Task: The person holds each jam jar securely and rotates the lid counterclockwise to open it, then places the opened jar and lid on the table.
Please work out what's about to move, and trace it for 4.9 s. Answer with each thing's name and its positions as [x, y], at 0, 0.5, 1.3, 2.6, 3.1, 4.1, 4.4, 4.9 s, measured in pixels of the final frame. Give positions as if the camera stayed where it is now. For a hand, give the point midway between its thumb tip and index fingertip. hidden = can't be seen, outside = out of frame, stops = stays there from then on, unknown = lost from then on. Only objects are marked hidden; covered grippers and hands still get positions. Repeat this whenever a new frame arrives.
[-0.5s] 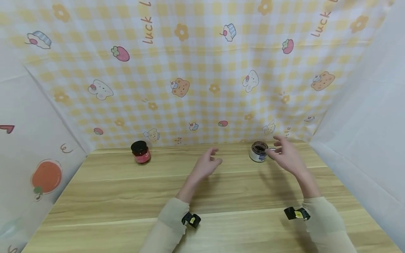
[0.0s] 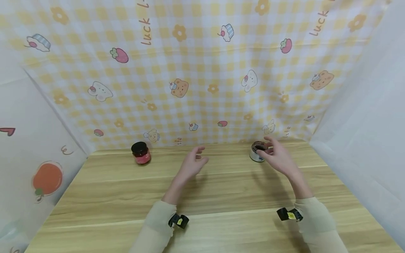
left hand: [204, 153] [194, 151] [175, 149] [147, 151] [136, 151] [132, 152] [134, 152] [137, 153]
right hand: [259, 144] [251, 146] [230, 146] [187, 152] [183, 147] [171, 143] [166, 145] [160, 145]

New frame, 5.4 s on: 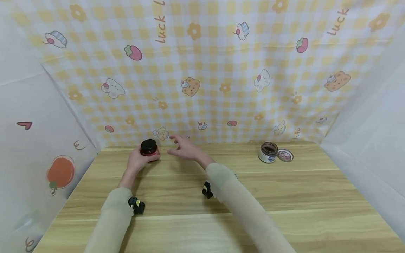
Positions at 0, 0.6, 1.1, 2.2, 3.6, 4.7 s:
glass jam jar with red label: [150, 152] [154, 151] [158, 150] [168, 151] [194, 158] [214, 165]
black jar lid with white inside: [149, 145] [156, 145] [160, 144] [171, 145] [197, 151] [218, 156]
left hand: [150, 152] [154, 151] [157, 149] [169, 155] [195, 165] [216, 171]
right hand: [165, 144] [159, 140] [154, 142] [163, 148] [187, 152] [210, 158]

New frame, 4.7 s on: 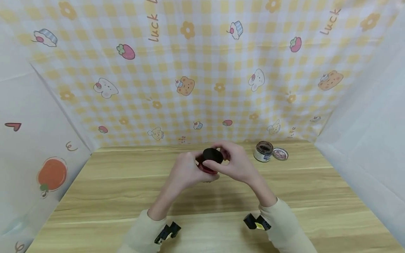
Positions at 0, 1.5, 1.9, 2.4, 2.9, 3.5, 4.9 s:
glass jam jar with red label: [209, 164] [211, 173] [212, 176] [213, 185] [214, 193] [213, 185] [214, 173]
black jar lid with white inside: [213, 156] [215, 164] [216, 166] [217, 171] [217, 177] [216, 169] [219, 163]
left hand: [211, 171] [215, 181] [215, 185] [215, 192] [213, 201] [215, 190] [218, 180]
right hand: [205, 158] [207, 166] [208, 169] [209, 174] [210, 180] [216, 166] [213, 166]

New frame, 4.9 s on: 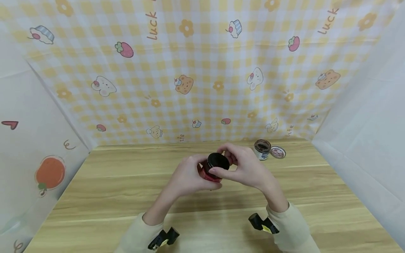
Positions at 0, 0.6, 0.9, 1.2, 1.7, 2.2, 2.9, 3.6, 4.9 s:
glass jam jar with red label: [213, 171] [213, 175] [214, 179] [214, 186] [216, 194] [217, 190] [217, 174] stops
black jar lid with white inside: [218, 162] [219, 166] [220, 169] [219, 172] [221, 179] [221, 175] [224, 164] [224, 165] [230, 161]
left hand: [217, 178] [217, 186] [217, 188] [216, 192] [216, 201] [219, 196] [221, 181] [220, 181] [221, 186]
right hand: [212, 164] [212, 168] [213, 171] [212, 175] [214, 182] [217, 175] [216, 167] [216, 168] [223, 161]

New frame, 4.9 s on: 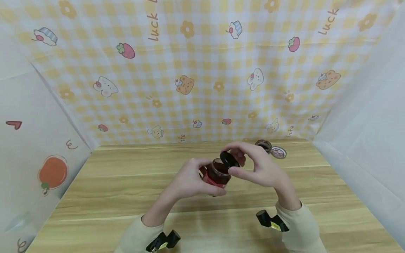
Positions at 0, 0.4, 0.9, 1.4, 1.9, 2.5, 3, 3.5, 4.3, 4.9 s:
glass jam jar with red label: [216, 175] [217, 172] [214, 165] [214, 157] [214, 152] [215, 150] [215, 150] [216, 149] [219, 149] [222, 148]
black jar lid with white inside: [230, 160] [235, 152] [241, 143] [243, 138] [244, 137] [243, 136] [241, 140] [240, 145] [239, 150] [239, 153]
left hand: [221, 185] [221, 182] [218, 173] [219, 164] [218, 157] [218, 154] [218, 154] [219, 152] [221, 151] [224, 151]
right hand: [223, 161] [231, 152] [236, 143] [239, 140] [241, 137] [241, 137] [239, 140] [238, 145] [237, 151] [237, 154]

